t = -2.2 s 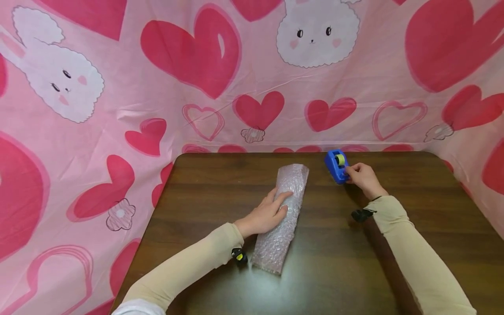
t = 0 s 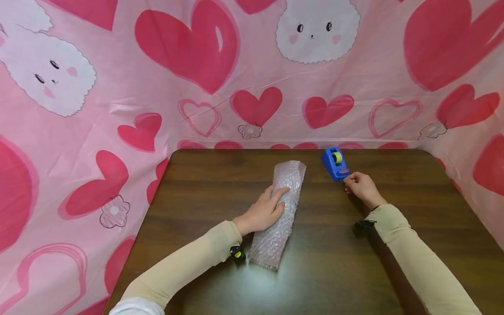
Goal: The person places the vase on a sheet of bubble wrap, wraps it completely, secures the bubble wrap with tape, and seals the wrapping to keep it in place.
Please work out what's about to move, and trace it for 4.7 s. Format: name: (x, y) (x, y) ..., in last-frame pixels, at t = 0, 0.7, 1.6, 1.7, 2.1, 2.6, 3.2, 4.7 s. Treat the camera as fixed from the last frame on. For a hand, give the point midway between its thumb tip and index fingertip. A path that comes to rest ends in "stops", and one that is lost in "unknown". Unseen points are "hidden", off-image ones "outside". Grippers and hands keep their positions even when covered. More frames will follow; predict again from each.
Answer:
small strip of clear tape: (345, 179) (326, 183) (312, 187) (312, 186) (302, 193) (298, 195) (291, 197) (296, 200)
right hand: (347, 181) (330, 183) (314, 188) (314, 188) (307, 185) (298, 181) (290, 185) (300, 199)

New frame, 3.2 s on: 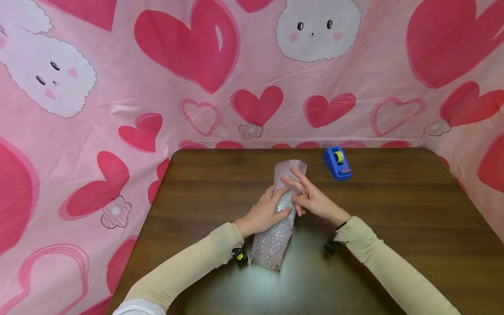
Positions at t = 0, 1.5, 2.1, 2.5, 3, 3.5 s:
left hand: (291, 200) (290, 199) (290, 199) (291, 199) (286, 193) (286, 189)
right hand: (291, 184) (301, 199) (301, 211) (296, 214) (296, 216) (296, 218)

